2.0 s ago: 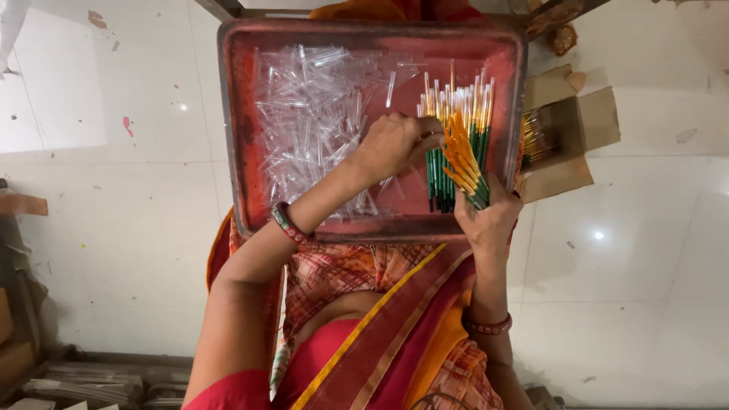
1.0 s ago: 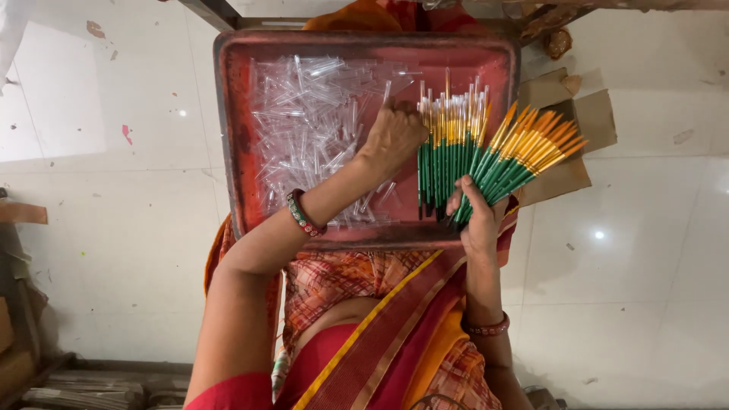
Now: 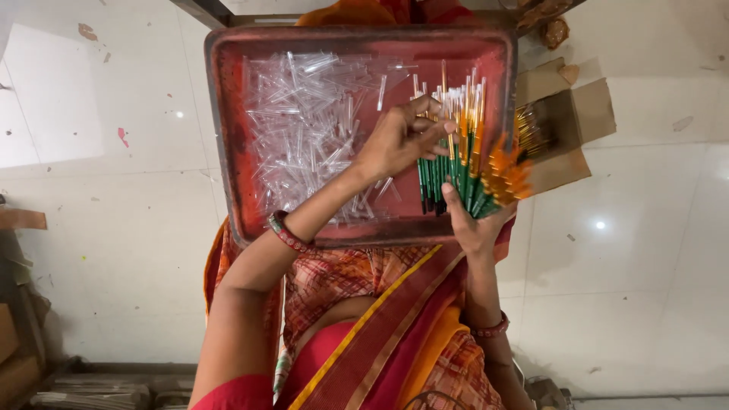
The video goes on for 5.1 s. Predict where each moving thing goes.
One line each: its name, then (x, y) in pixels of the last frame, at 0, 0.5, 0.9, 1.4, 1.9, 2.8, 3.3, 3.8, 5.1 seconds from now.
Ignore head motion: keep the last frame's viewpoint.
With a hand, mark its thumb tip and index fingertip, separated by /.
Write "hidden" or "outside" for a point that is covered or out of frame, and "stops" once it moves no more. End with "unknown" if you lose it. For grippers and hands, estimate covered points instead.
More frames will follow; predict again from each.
bunch of green paintbrushes with orange bristles: (494, 182) (522, 174) (520, 192) (473, 151) (512, 160) (513, 177) (508, 155) (518, 187) (518, 163)
single green paintbrush: hidden (470, 169) (460, 181) hidden hidden hidden hidden hidden hidden
left hand: (443, 124)/(449, 122) (449, 121)/(459, 114) (437, 101)/(456, 101) (398, 152)/(381, 145) (389, 165)/(390, 166) (434, 109)/(451, 105) (436, 135)/(436, 118) (437, 96)/(459, 89) (438, 130)/(444, 114)
right hand: (453, 182)/(463, 175) (469, 185)/(475, 178) (457, 199)/(463, 192) (469, 170)/(481, 168) (476, 167)/(478, 163) (452, 194)/(452, 185) (474, 169)/(481, 167) (461, 201)/(468, 192) (468, 181)/(471, 174)

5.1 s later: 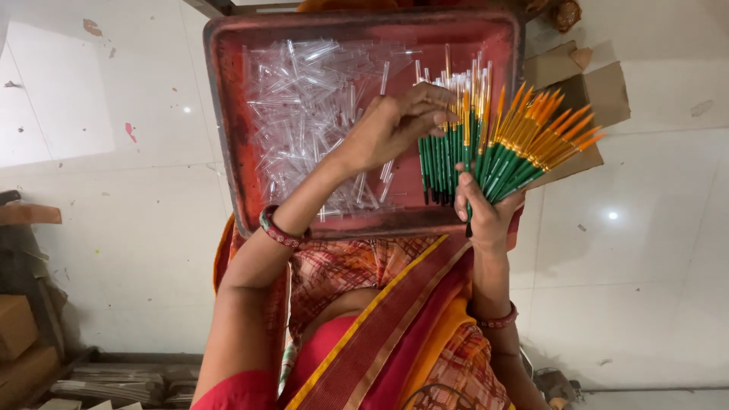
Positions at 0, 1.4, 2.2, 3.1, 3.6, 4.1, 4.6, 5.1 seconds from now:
bunch of green paintbrushes with orange bristles: (519, 155) (514, 146) (513, 173) (502, 142) (513, 169) (484, 137) (512, 165) (466, 149)
single green paintbrush: (467, 157) (420, 169) (420, 169) (414, 164) (406, 155) hidden hidden hidden
left hand: (437, 123)/(443, 106) (393, 169)/(397, 164) (416, 79)/(436, 70) (428, 123)/(417, 117) (417, 79)/(440, 72) (427, 124)/(414, 110) (422, 80)/(444, 74) (420, 145)/(401, 143)
right hand: (469, 174)/(472, 167) (467, 162)/(463, 158) (446, 182)/(457, 182) (463, 158)/(464, 154) (453, 183)/(455, 179) (461, 155)/(468, 158) (455, 185)/(456, 177) (458, 162)/(471, 157)

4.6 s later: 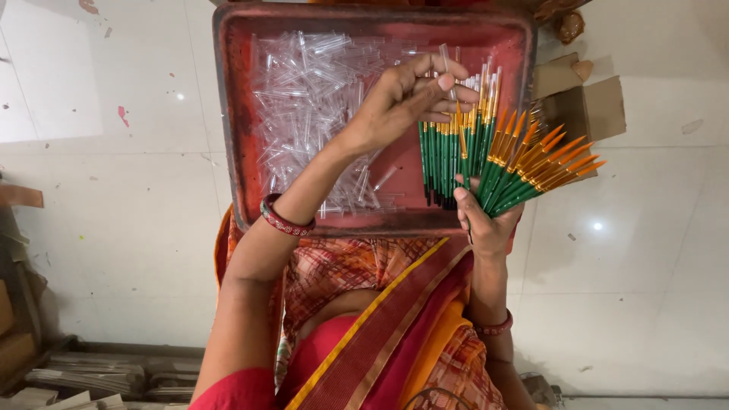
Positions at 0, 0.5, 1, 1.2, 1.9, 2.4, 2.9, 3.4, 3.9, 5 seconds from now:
bunch of green paintbrushes with orange bristles: (522, 171) (477, 152) (515, 152) (516, 167) (479, 151) (521, 146) (527, 176) (483, 150) (532, 164) (517, 152)
single green paintbrush: hidden hidden hidden hidden hidden (477, 155) (462, 174) hidden hidden hidden
left hand: (441, 80)/(463, 75) (428, 146)/(409, 143) (429, 126)/(420, 124) (442, 95)/(456, 82) (417, 131)/(399, 133) (385, 138)/(386, 131) (442, 75)/(457, 70) (453, 105)/(455, 96) (458, 83)/(477, 80) (450, 114)/(452, 96)
right hand: (463, 188)/(465, 179) (468, 165)/(480, 160) (470, 169)/(466, 161) (460, 183)/(467, 173) (467, 165)/(481, 159) (478, 162)/(474, 154) (460, 192)/(473, 175) (473, 158)/(483, 157) (475, 180)/(473, 174) (470, 176)/(466, 167)

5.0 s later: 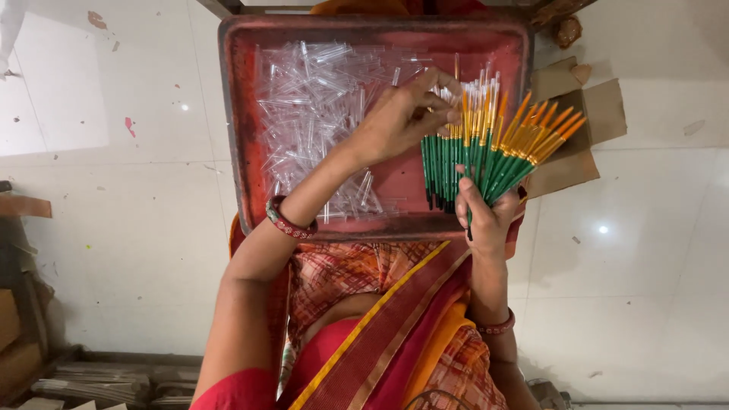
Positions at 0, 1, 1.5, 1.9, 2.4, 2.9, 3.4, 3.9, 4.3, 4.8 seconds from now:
bunch of green paintbrushes with orange bristles: (515, 154) (506, 141) (507, 140) (519, 143) (524, 166) (514, 170) (529, 139) (520, 159) (527, 156) (529, 151)
single green paintbrush: hidden hidden hidden hidden hidden hidden hidden (471, 166) (483, 158) (486, 155)
left hand: (448, 117)/(450, 100) (393, 66)/(388, 60) (399, 69)/(395, 75) (409, 98)/(406, 91) (436, 76)/(461, 65) (462, 121)/(460, 116) (450, 115)/(447, 103) (449, 72)/(472, 66) (403, 2)/outside (389, 99)/(390, 101)
right hand: (469, 178)/(465, 170) (487, 158)/(498, 154) (476, 161)/(478, 154) (483, 166)/(471, 160) (467, 185)/(460, 183) (464, 179)/(457, 178) (493, 157)/(482, 155) (478, 178)/(466, 177) (487, 173)/(471, 174) (492, 169)/(475, 167)

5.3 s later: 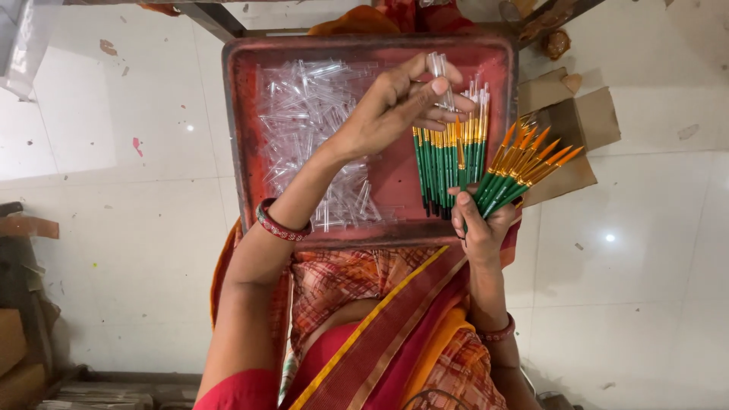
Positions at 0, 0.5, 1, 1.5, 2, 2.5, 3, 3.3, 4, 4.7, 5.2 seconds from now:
bunch of green paintbrushes with orange bristles: (513, 175) (484, 153) (514, 165) (493, 167) (511, 142) (499, 170) (503, 170) (502, 150) (492, 178) (495, 142) (496, 147)
left hand: (440, 88)/(458, 84) (449, 118)/(444, 116) (452, 107)/(466, 99) (456, 130)/(453, 133) (393, 130)/(379, 132) (439, 103)/(451, 95) (451, 118)/(458, 116) (443, 126)/(443, 102) (434, 70)/(437, 76) (397, 82)/(400, 82) (394, 103)/(405, 92)
right hand: (465, 194)/(454, 196) (474, 167)/(471, 164) (469, 186)/(462, 179) (458, 182)/(452, 177) (490, 167)/(484, 155) (454, 191)/(451, 185) (458, 187)/(453, 181) (482, 167)/(484, 157) (454, 198)/(449, 190) (473, 158)/(483, 144) (475, 163)/(469, 149)

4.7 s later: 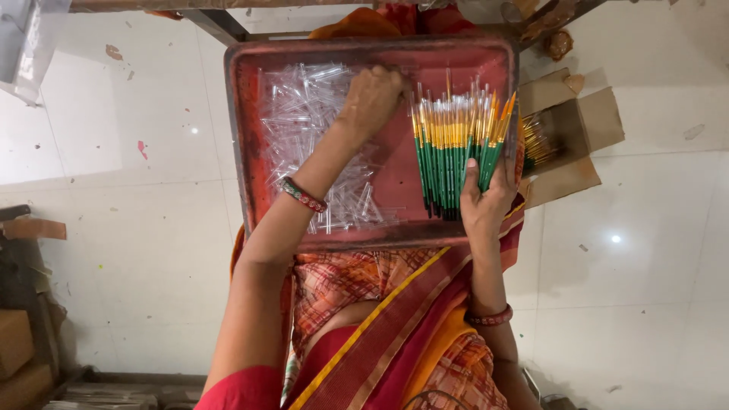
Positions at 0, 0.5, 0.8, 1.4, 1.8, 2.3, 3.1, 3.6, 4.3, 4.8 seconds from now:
bunch of green paintbrushes with orange bristles: (493, 145) (495, 150) (486, 161) (485, 166) (506, 147) (480, 169) (485, 156) (488, 151) (472, 173) (459, 175)
left hand: (396, 87)/(400, 86) (394, 108)/(405, 96) (440, 113)/(447, 96) (454, 123)/(449, 130) (387, 118)/(384, 112) (431, 100)/(447, 96) (422, 114)/(417, 116) (407, 87)/(417, 70) (432, 101)/(450, 103) (444, 138)/(430, 138)
right hand: (472, 161)/(482, 147) (473, 166)/(468, 152) (464, 180)/(449, 174) (455, 183)/(444, 179) (489, 168)/(487, 152) (452, 187)/(442, 183) (469, 168)/(475, 155) (482, 165)/(474, 152) (451, 190)/(440, 183) (448, 178)/(443, 173)

